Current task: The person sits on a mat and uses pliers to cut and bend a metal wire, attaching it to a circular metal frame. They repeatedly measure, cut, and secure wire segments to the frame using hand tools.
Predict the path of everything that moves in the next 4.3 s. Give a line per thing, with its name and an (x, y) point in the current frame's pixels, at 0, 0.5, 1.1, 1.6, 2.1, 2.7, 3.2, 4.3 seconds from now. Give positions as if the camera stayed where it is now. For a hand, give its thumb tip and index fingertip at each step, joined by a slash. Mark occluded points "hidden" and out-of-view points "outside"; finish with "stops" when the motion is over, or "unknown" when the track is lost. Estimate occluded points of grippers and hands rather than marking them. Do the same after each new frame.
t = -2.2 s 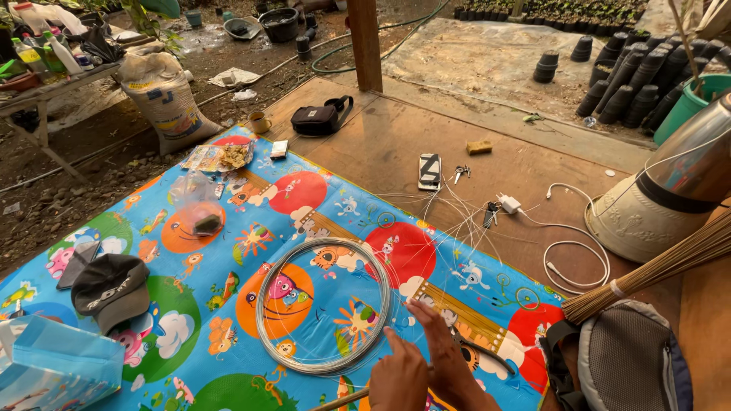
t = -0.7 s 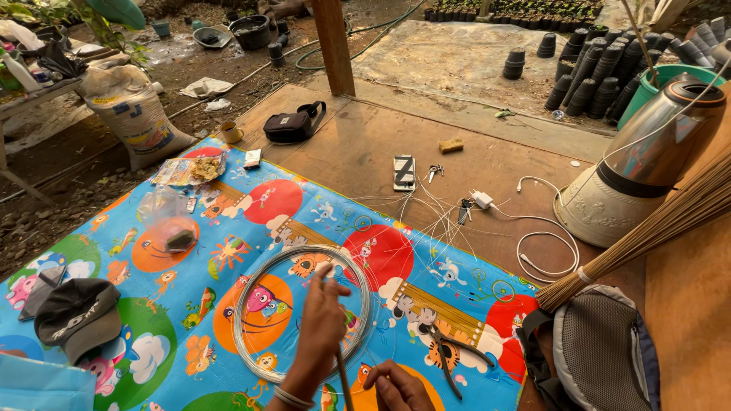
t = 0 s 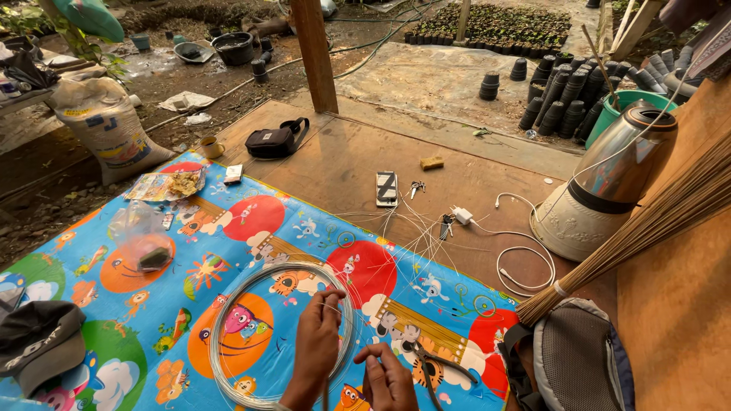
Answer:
thin bamboo measuring stick: (326, 394) (340, 382) (342, 399) (338, 407) (339, 408) (336, 410) (315, 380) (251, 371)
thin wire segment: hidden hidden (352, 338) (353, 339) (353, 340) (334, 360) (319, 375) (250, 368)
left hand: (333, 297)/(344, 299) (327, 295)/(346, 308) (331, 305)/(351, 303) (328, 306)/(351, 306) (327, 304)/(349, 308) (326, 302)/(337, 322) (282, 303)/(288, 312) (103, 329)/(106, 335)
right hand: (372, 356)/(360, 361) (374, 359)/(364, 365) (374, 364)/(365, 365) (375, 363)/(366, 362) (375, 362)/(367, 361) (360, 372)/(355, 374) (337, 393)/(340, 399) (358, 402)/(355, 395)

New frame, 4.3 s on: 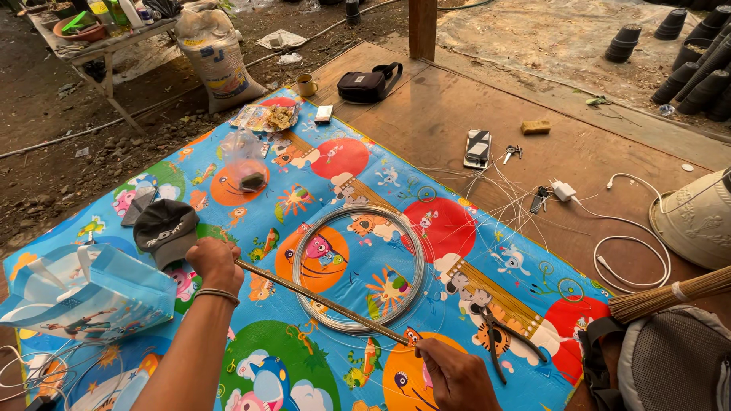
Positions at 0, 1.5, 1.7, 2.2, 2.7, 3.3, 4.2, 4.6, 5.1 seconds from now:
thin bamboo measuring stick: (326, 301) (378, 352) (386, 365) (374, 386) hidden hidden (287, 385) (279, 379) (271, 383)
black-handled pliers: (498, 333) (498, 333) (498, 333) (498, 333) (498, 333) (498, 333) (502, 350) outside outside
thin wire segment: (326, 299) (382, 341) (395, 338) (422, 332) (427, 325) (434, 347) (435, 341) (426, 350) (418, 371)
left hand: (207, 238)/(209, 244) (378, 240)/(387, 254) (409, 256)/(410, 273) (425, 298)/(421, 316) (427, 314)/(425, 333) (423, 316)/(417, 332) (408, 315)/(401, 319) (401, 323)/(392, 327) (396, 326)/(387, 329)
right hand: (425, 354)/(421, 347) (401, 380)/(396, 379) (403, 371)/(397, 369) (431, 337)/(424, 329) (441, 328)/(432, 321) (500, 316)/(510, 300) (492, 358)/(493, 365) (508, 407)/(503, 406) outside

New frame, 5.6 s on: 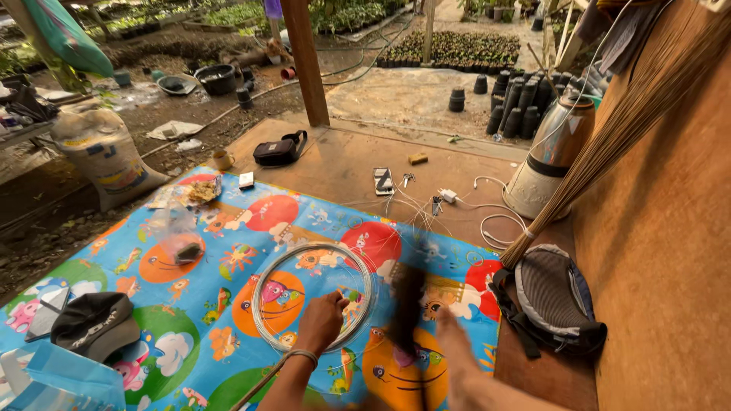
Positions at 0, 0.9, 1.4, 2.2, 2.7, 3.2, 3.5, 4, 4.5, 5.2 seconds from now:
thin bamboo measuring stick: (258, 386) hidden hidden hidden hidden hidden hidden hidden (342, 314) (303, 335)
black-handled pliers: (405, 311) (373, 286) (365, 299) (376, 303) (372, 296) (376, 295) (378, 295) (381, 294) (383, 317) (384, 346)
thin wire segment: hidden hidden hidden hidden (349, 287) (354, 288) (356, 287) (355, 289) (339, 309) (303, 332)
left hand: (343, 299)/(338, 306) (345, 254)/(343, 260) (347, 265)/(346, 275) (338, 263)/(342, 280) (343, 265)/(344, 279) (347, 266)/(350, 277) (349, 267)/(352, 280) (344, 262)/(348, 273) (293, 268)/(303, 264) (217, 324)/(226, 314)
right hand: (299, 381)/(299, 372) (404, 295)/(409, 294) (460, 262)/(462, 268) (381, 320)/(388, 317) (371, 314)/(380, 312) (373, 307)/(382, 305) (376, 306)/(387, 306) (378, 303)/(395, 309) (404, 309)/(420, 308) (456, 277)/(478, 276)

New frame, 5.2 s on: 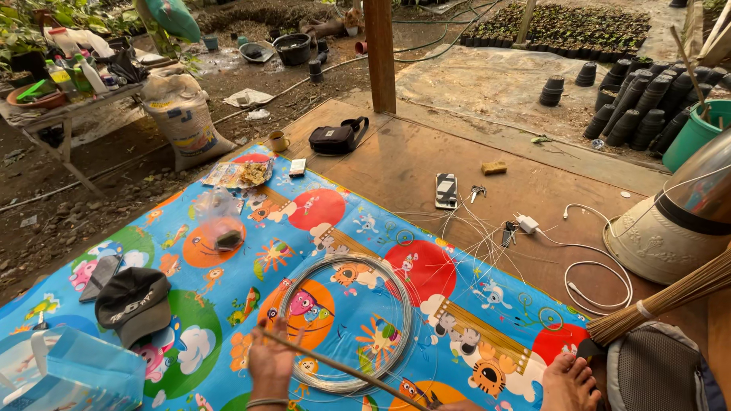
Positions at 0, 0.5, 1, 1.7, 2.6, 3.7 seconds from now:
thin bamboo measuring stick: (343, 368) (328, 394) (333, 390) (341, 383) outside hidden
thin wire segment: (343, 363) (502, 298) (534, 262) hidden hidden hidden
left hand: (253, 331)/(264, 322) (261, 357)/(274, 355) (281, 382)/(295, 382) (314, 328)/(320, 330) (366, 335)/(374, 347) outside/(413, 392)
right hand: (549, 347)/(582, 353) (528, 294)/(519, 318) (558, 264)/(541, 274) (576, 356)/(582, 353) (576, 360)/(583, 351) outside/(465, 405)

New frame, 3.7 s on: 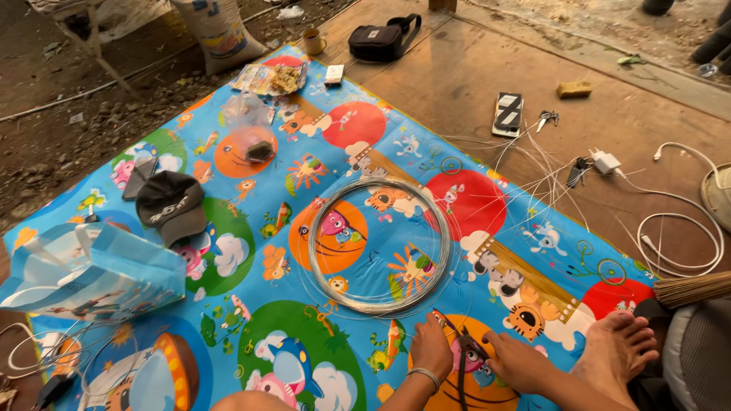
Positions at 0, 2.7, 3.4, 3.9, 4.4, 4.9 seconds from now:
thin bamboo measuring stick: hidden hidden (414, 288) (442, 347) (448, 361) (448, 372)
left hand: (445, 349)/(433, 326) (448, 336)/(439, 324) (452, 272)/(462, 269) (428, 271)/(448, 277) (437, 280)/(460, 271) (428, 274)/(459, 278)
right hand: (487, 365)/(487, 344) (473, 321)/(479, 318) (466, 317)/(461, 315) (476, 316)/(467, 319) (465, 329)/(456, 324) (455, 337)/(452, 332)

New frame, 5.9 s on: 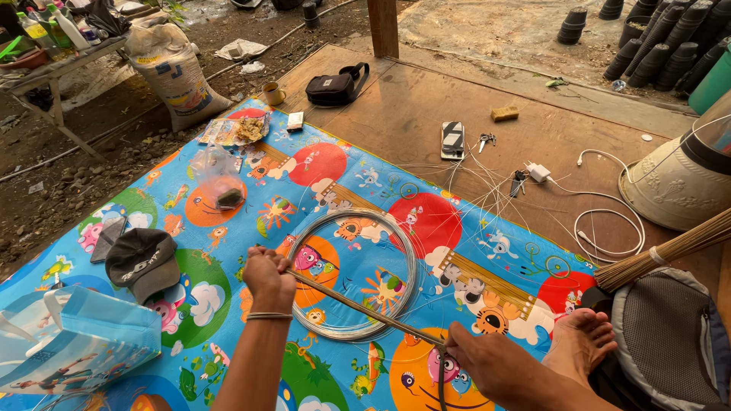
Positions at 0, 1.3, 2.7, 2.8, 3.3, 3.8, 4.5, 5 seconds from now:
thin bamboo measuring stick: (360, 308) (356, 340) (426, 387) (425, 387) outside (379, 378) hidden hidden
black-handled pliers: (439, 359) (439, 359) (439, 359) (439, 359) (439, 359) (439, 359) (465, 327) (478, 272)
left hand: (254, 247)/(260, 252) (247, 240)/(260, 248) (433, 312)/(447, 335) (435, 316)/(451, 339) (432, 317)/(433, 343) (361, 279)/(369, 299) (375, 276)/(383, 296) (397, 275)/(399, 296)
right hand: (447, 355)/(456, 346) (458, 384)/(453, 380) (446, 331)/(454, 327) (447, 328)/(455, 324) (451, 310)/(450, 304) (451, 379)/(481, 346) (494, 356)/(498, 345) (453, 344)/(456, 328)

